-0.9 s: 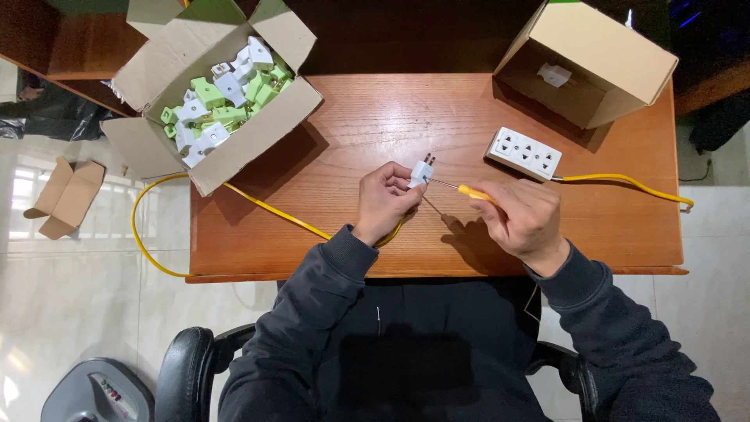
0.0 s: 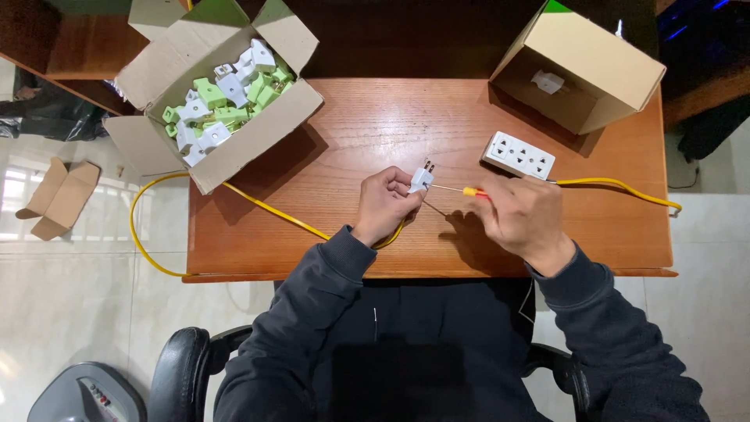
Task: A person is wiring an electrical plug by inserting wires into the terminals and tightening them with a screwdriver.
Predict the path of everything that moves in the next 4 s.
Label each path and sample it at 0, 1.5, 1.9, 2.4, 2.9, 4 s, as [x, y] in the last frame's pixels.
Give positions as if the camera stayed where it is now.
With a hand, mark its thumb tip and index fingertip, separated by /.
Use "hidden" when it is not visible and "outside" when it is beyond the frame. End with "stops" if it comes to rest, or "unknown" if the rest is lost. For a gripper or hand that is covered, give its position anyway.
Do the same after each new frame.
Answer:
right hand: [472, 195]/[485, 195] [466, 204]/[457, 165] [456, 204]/[457, 173] [472, 200]/[458, 176] [479, 196]/[469, 185] [484, 185]/[477, 175]

